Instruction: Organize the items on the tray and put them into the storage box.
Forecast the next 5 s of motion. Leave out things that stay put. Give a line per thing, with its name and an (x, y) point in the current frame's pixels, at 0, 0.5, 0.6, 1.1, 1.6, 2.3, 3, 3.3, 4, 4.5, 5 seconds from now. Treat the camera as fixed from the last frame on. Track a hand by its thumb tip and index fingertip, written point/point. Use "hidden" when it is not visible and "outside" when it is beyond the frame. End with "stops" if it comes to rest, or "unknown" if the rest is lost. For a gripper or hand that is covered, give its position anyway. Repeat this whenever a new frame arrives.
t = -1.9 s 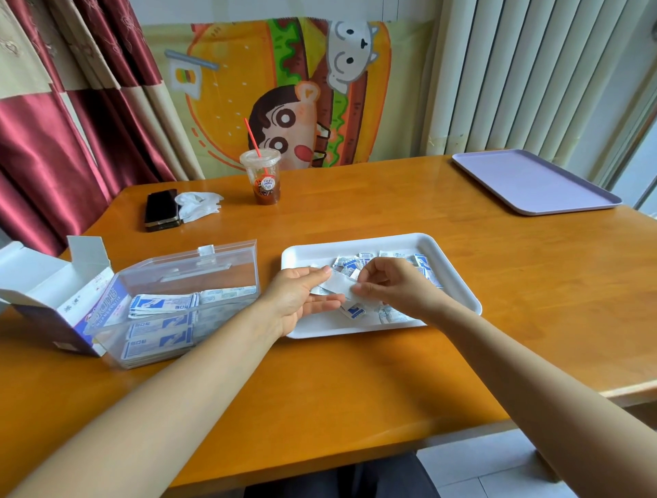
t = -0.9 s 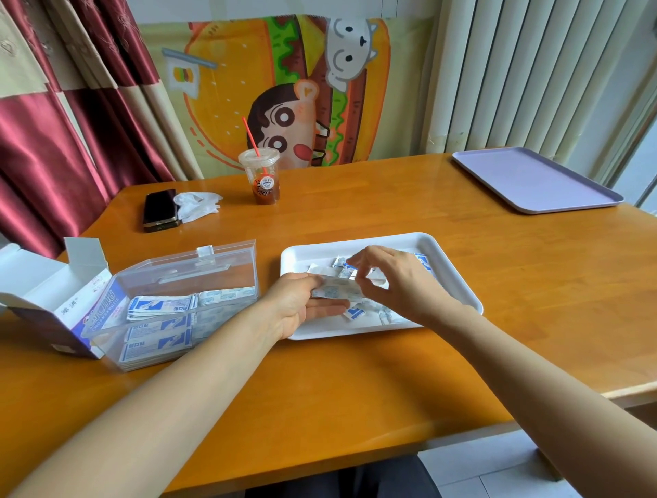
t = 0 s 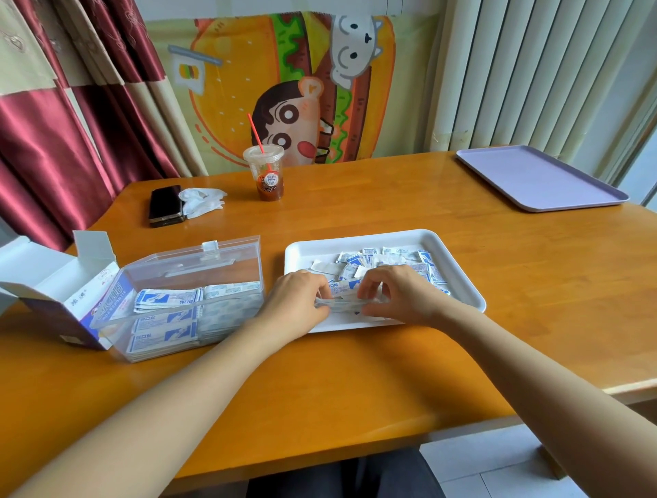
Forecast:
small stack of pale wrapped bandages: (344, 303) (325, 262) (304, 245) (220, 276) (244, 287) (231, 289) stops
blue and white wrapped bandage: hidden (344, 288) (344, 288) (344, 288) (344, 288) (344, 288) (351, 281) (340, 261) (331, 271) stops
left hand: (325, 303)/(330, 296) (316, 259)/(316, 260) (293, 243)/(292, 245) (216, 269)/(222, 270) (240, 292)/(242, 287) (254, 235)/(261, 238) (348, 290)/(343, 275) (337, 260)/(332, 262) (313, 265)/(322, 259) (320, 266)/(327, 257) (310, 260)/(327, 252)
right hand: (363, 310)/(360, 299) (345, 261)/(345, 259) (323, 243)/(325, 241) (254, 256)/(250, 250) (250, 270)/(245, 271) (283, 245)/(276, 241) (358, 284)/(359, 275) (366, 256)/(365, 264) (358, 270)/(369, 265) (363, 271)/(364, 266) (393, 251)/(390, 243)

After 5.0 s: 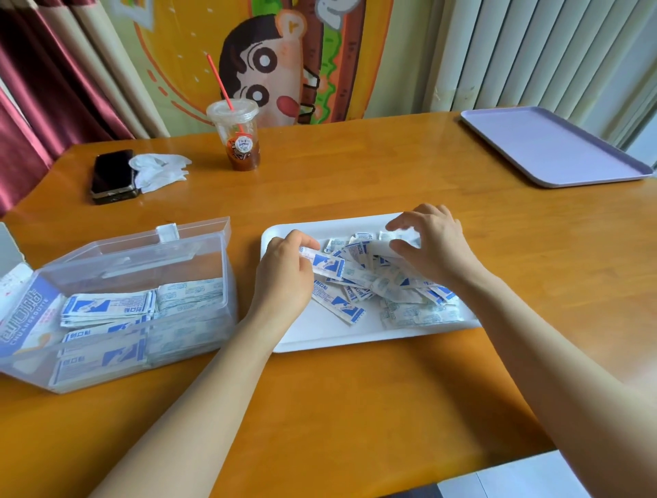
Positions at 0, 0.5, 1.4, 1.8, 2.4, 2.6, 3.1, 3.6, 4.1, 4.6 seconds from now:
blue and white wrapped bandage: (319, 261) (314, 295) hidden hidden hidden hidden hidden hidden hidden hidden
thick stack of pale wrapped bandages: hidden hidden (360, 270) (352, 267) (355, 277) (364, 284) (345, 276) (346, 275) (349, 264) (351, 269)
left hand: (291, 253)/(312, 242) (289, 265)/(308, 258) (348, 256)/(336, 264) (333, 257)/(319, 282) (338, 280)/(349, 285) (339, 282)/(356, 288) (328, 259)/(338, 280) (329, 268)/(335, 267) (329, 259)/(337, 261) (332, 263)/(340, 265)
right hand: (392, 240)/(388, 229) (360, 269)/(368, 264) (425, 272)/(386, 263) (406, 299)/(391, 275) (369, 295)/(376, 268) (349, 304)/(366, 275) (356, 263)/(345, 259) (398, 295)/(392, 297) (413, 310)/(402, 279) (411, 308)/(404, 280)

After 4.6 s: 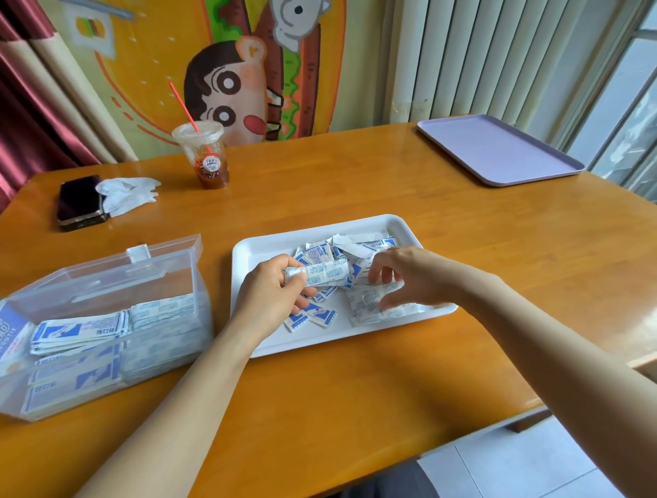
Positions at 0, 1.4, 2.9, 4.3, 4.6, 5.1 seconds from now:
thick stack of pale wrapped bandages: (318, 273) (341, 293) (344, 270) (344, 296) (352, 301) (355, 299)
left hand: (300, 270)/(308, 271) (324, 287)/(333, 279) (319, 266)/(331, 261) (337, 298)/(337, 291) (340, 304)/(339, 297) (337, 304)/(336, 292)
right hand: (377, 305)/(369, 280) (367, 259)/(361, 263) (346, 253)/(341, 260) (346, 294)/(342, 284) (357, 313)/(355, 293) (371, 306)/(374, 290)

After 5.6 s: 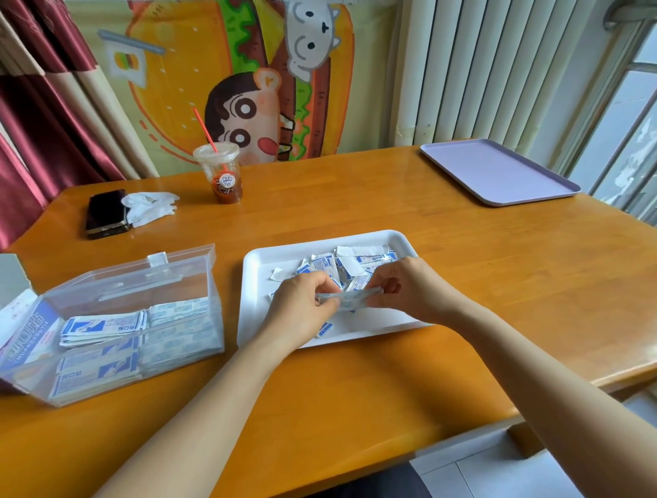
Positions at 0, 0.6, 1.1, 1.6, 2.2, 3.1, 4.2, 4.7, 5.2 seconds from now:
thick stack of pale wrapped bandages: (349, 298) (195, 255) (177, 284) (198, 307) (199, 308) (182, 307) stops
stack of blue and white bandages: hidden hidden hidden hidden hidden hidden (318, 284) (323, 291) (318, 312)
left hand: (335, 298)/(341, 296) (176, 248)/(186, 248) (153, 272)/(157, 284) (164, 297)/(174, 309) (199, 303)/(188, 295) (297, 262)/(303, 259) (297, 295)/(299, 291) (307, 317)/(301, 299) (287, 304)/(304, 296)
right hand: (368, 303)/(368, 297) (219, 254)/(208, 242) (199, 268)/(191, 256) (200, 280)/(192, 279) (200, 281)/(192, 284) (324, 257)/(316, 259) (330, 280)/(345, 280) (332, 299)/(343, 300) (324, 325)/(324, 301)

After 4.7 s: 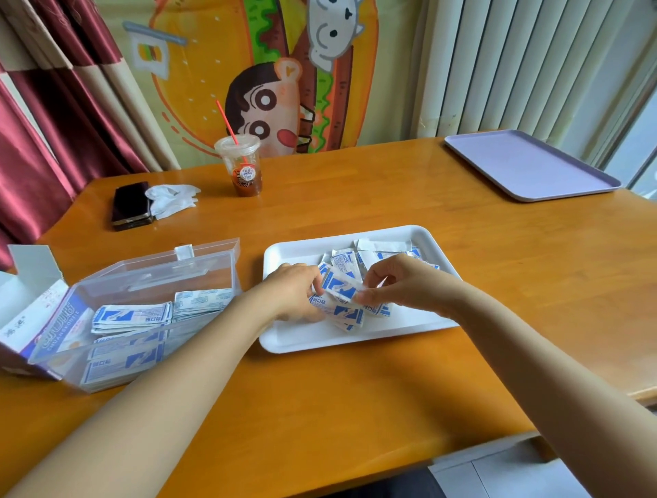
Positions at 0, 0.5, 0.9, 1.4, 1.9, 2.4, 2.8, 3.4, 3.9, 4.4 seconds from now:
stack of blue and white bandages: (344, 289) (338, 309) (336, 308) (350, 299) (344, 298) (340, 297) (342, 301) (350, 286) (343, 286) (342, 302)
left hand: (326, 314)/(322, 296) (307, 300)/(324, 293) (302, 264)/(326, 254) (328, 274)/(330, 270) (336, 281)/(329, 279) (348, 287)/(350, 297) (349, 291)/(351, 290) (323, 275)/(339, 284) (351, 290)/(344, 278) (321, 277)/(338, 287)
right hand: (354, 297)/(365, 298) (344, 323)/(344, 298) (351, 325)/(369, 317) (361, 311)/(365, 298) (359, 301)/(364, 294) (362, 296)/(366, 292) (362, 297)/(365, 296) (371, 291)/(372, 287) (356, 298)/(347, 281) (348, 303)/(349, 294)

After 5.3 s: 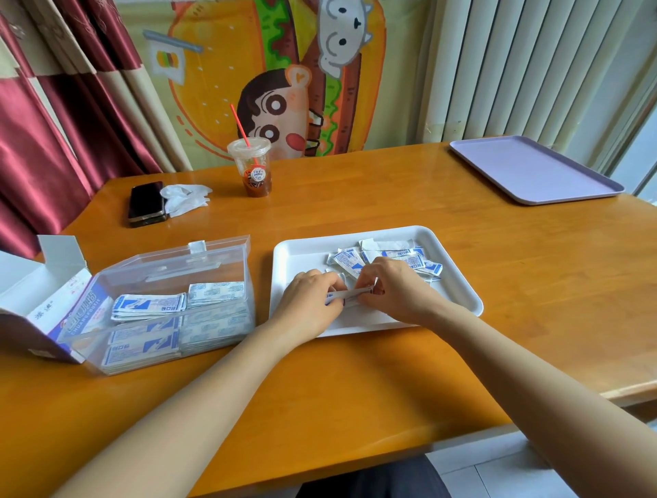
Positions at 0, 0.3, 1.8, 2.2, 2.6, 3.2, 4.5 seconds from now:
stack of blue and white bandages: (349, 294) (348, 292) (138, 301) (129, 307) (134, 308) (160, 307) (153, 301)
left hand: (337, 293)/(343, 287) (329, 290)/(322, 286) (88, 283)/(88, 292) (93, 307)/(93, 307) (100, 305)/(102, 308) (143, 317)/(154, 311) (358, 279)/(364, 254)
right hand: (360, 296)/(357, 291) (356, 293)/(352, 290) (158, 286)/(153, 283) (159, 309)/(157, 307) (174, 306)/(176, 300) (185, 292)/(172, 294) (395, 302)/(387, 286)

